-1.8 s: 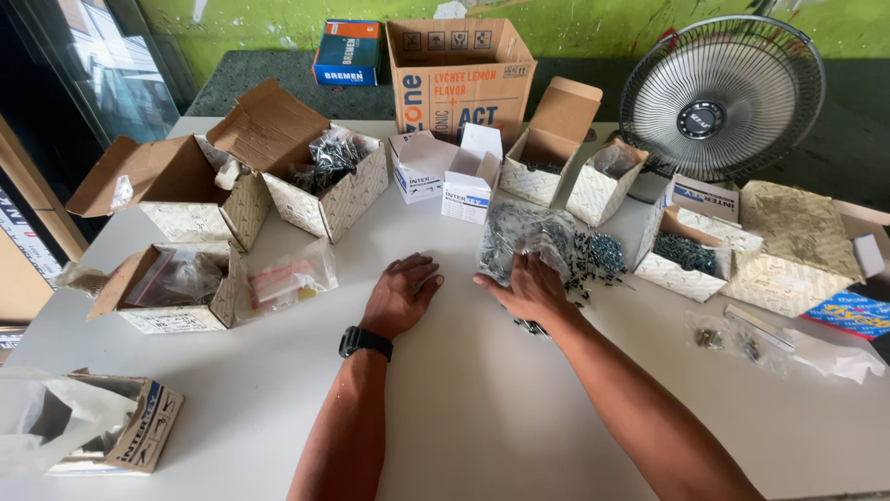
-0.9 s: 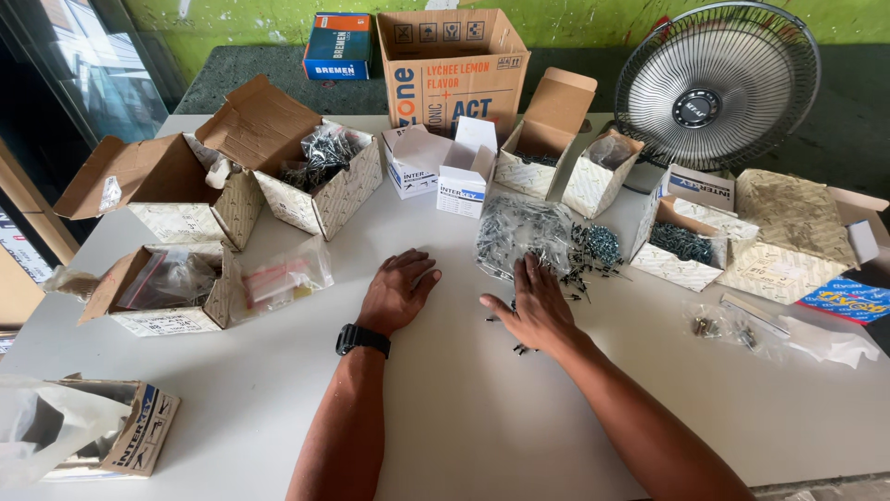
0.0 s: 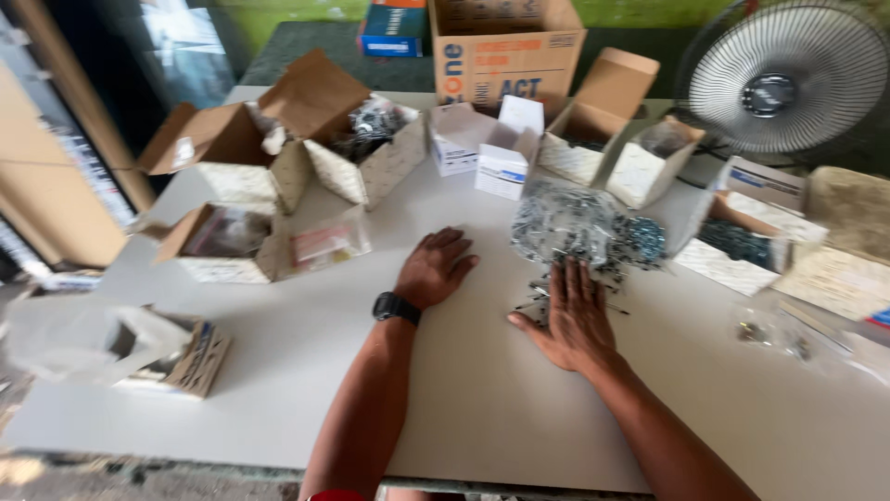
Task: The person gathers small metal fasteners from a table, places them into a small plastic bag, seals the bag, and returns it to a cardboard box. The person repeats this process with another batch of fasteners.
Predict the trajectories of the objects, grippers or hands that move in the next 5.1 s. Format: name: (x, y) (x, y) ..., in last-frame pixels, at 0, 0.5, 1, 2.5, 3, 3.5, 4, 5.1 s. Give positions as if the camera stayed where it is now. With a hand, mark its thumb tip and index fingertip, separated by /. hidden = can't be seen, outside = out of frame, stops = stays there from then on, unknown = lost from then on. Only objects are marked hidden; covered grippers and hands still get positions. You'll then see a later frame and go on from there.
small clear zip bag with red stripe: hidden hidden hidden (363, 231) (397, 227) (440, 263) (446, 239) (444, 255)
left hand: (475, 259)/(471, 240) (446, 270)/(452, 257) (330, 257)/(319, 216) (349, 252)/(341, 217) (339, 244)/(328, 219) (425, 256)/(425, 241) (444, 236)/(442, 241) (435, 236)/(439, 254)
right hand: (514, 322)/(557, 265) (453, 371)/(459, 306) (376, 261)/(385, 239) (382, 231)/(381, 232) (419, 236)/(422, 233) (444, 272)/(451, 242) (454, 242)/(454, 228) (451, 245)/(454, 234)

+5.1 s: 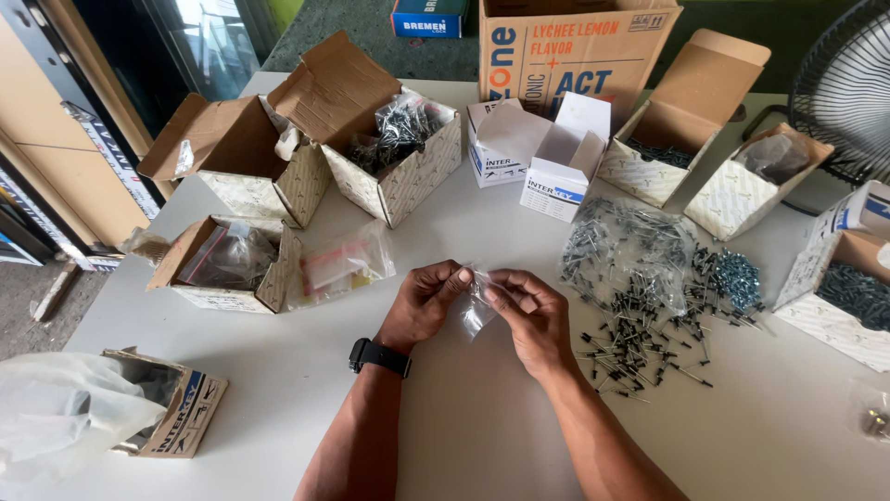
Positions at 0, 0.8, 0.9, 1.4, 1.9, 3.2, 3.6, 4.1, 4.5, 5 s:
small clear zip bag with red stripe: (476, 299) (514, 290) (508, 290) (489, 292) (494, 296) (498, 272) (497, 268) (489, 267) stops
left hand: (466, 274)/(470, 294) (530, 335)/(503, 242) (525, 329)/(504, 242) (511, 318)/(498, 246) (509, 316)/(508, 270) (482, 287)/(479, 258) (463, 258)/(470, 273) (454, 255)/(458, 277) (462, 259)/(462, 279) (456, 252)/(461, 276)
right hand: (486, 290)/(491, 274) (516, 285)/(518, 270) (513, 286)/(508, 272) (507, 291)/(494, 271) (508, 282)/(527, 263) (547, 267)/(540, 260) (534, 268)/(539, 249) (503, 284)/(534, 238) (508, 281)/(525, 242) (505, 283)/(537, 230)

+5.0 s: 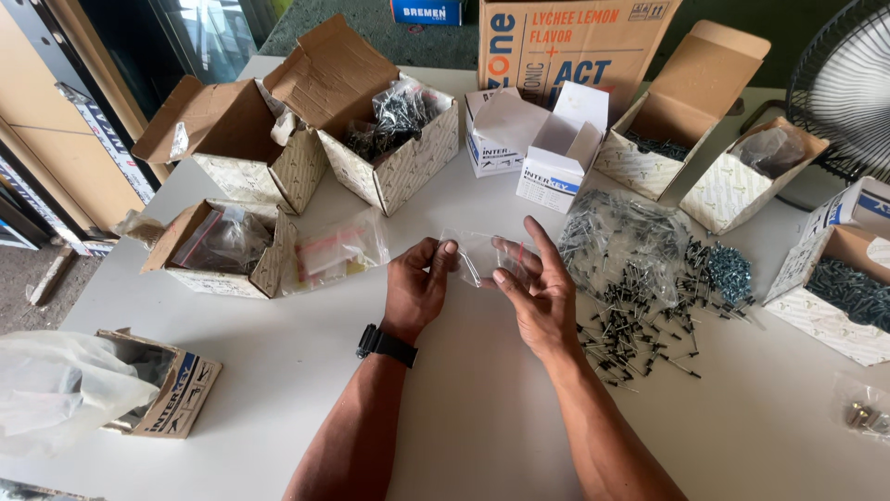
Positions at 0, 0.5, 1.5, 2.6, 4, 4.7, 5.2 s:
small clear zip bag with red stripe: (480, 259) (476, 254) (459, 229) stops
left hand: (450, 243)/(454, 266) (437, 232)/(442, 258) (509, 331)/(510, 244) (560, 317)/(575, 294) (561, 352)/(560, 339) stops
right hand: (498, 273)/(531, 222) (532, 256)/(562, 220) (618, 409)/(634, 291) (602, 371)/(621, 289) (595, 336)/(603, 333) (596, 341)/(600, 333) (576, 373)/(597, 340)

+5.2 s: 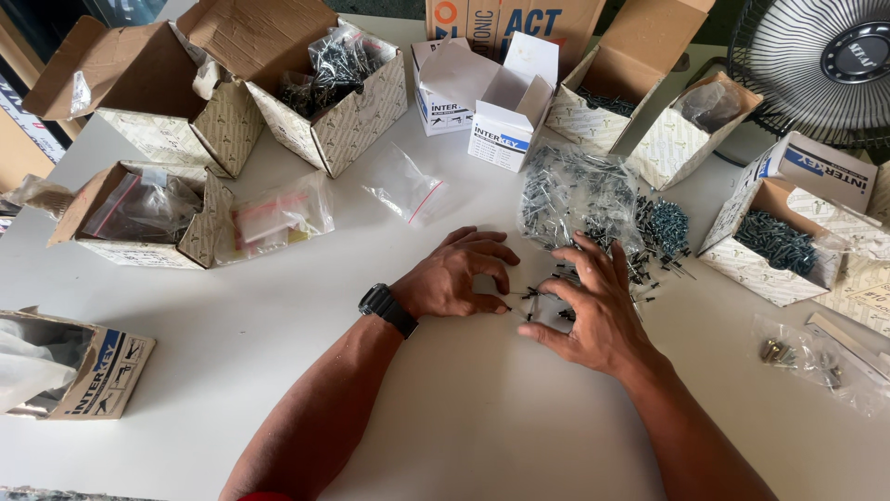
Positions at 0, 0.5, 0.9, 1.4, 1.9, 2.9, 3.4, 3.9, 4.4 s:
small bunch of black-headed rivets: (531, 302) (529, 299) (519, 306) stops
left hand: (507, 311)/(504, 297) (507, 311)/(519, 282) (508, 308)/(518, 285) (497, 300)/(514, 285) (497, 311)/(514, 288) (504, 322)/(516, 288) (521, 329)/(525, 299) stops
right hand: (522, 327)/(543, 295) (536, 313)/(540, 294) (535, 305)/(535, 300) (536, 308)/(528, 295) (540, 316)/(531, 293) (535, 314)/(531, 292) (530, 311)/(526, 301) (518, 332)/(534, 302) (532, 312)/(534, 297)

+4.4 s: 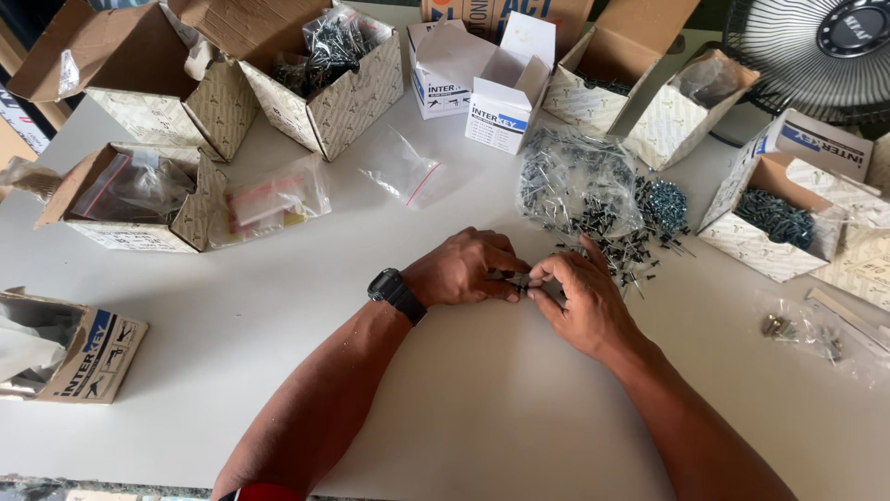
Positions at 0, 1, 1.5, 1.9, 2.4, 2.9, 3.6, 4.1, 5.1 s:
small bunch of black-headed rivets: (516, 281) (470, 230) (450, 208) stops
small bunch of black-headed rivets: hidden (591, 284) (586, 294) (582, 296) (557, 299) (541, 300) stops
left hand: (522, 301)/(530, 277) (453, 212)/(449, 210) (460, 212)/(453, 202) (460, 214)/(454, 201) (485, 230)/(485, 208) (513, 316)/(527, 284) stops
right hand: (532, 291)/(535, 275) (609, 282)/(597, 273) (586, 305)/(579, 287) (585, 301)/(575, 292) (562, 305)/(554, 300) (549, 313)/(542, 301) (593, 312)/(575, 298) (566, 336)/(564, 333) (557, 317)/(551, 302)

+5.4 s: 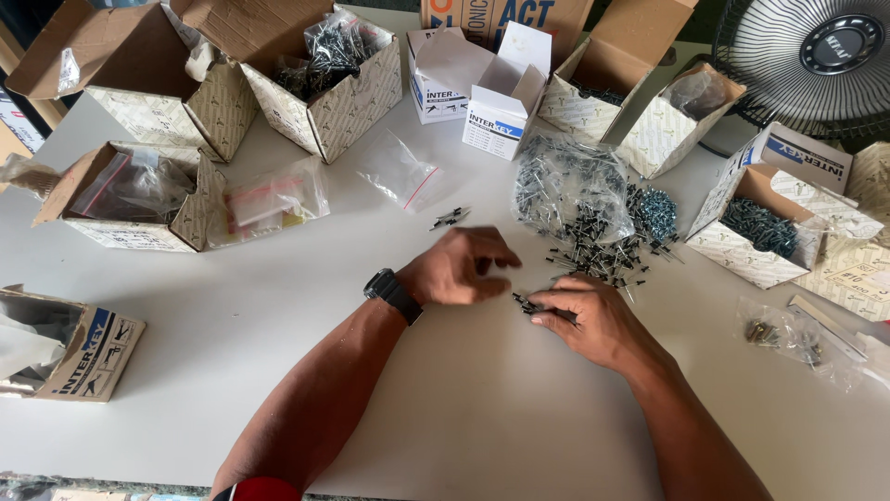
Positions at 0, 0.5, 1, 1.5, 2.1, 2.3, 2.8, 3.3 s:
small bunch of black-headed rivets: (531, 305) (482, 282) (450, 223) (448, 222) (461, 231) (458, 224) stops
left hand: (506, 283)/(521, 263) (422, 183)/(425, 177) (414, 177)/(419, 168) (419, 181)/(420, 169) (475, 203)/(445, 170) (483, 249)/(450, 195) (465, 236)/(450, 200) (522, 276)/(526, 258)
right hand: (537, 317)/(534, 304) (493, 288)/(488, 283) (455, 229)/(450, 226) (464, 227)/(463, 220) (515, 324)/(516, 323) (519, 324)/(521, 324) (522, 325)/(523, 325) (592, 296)/(596, 277)

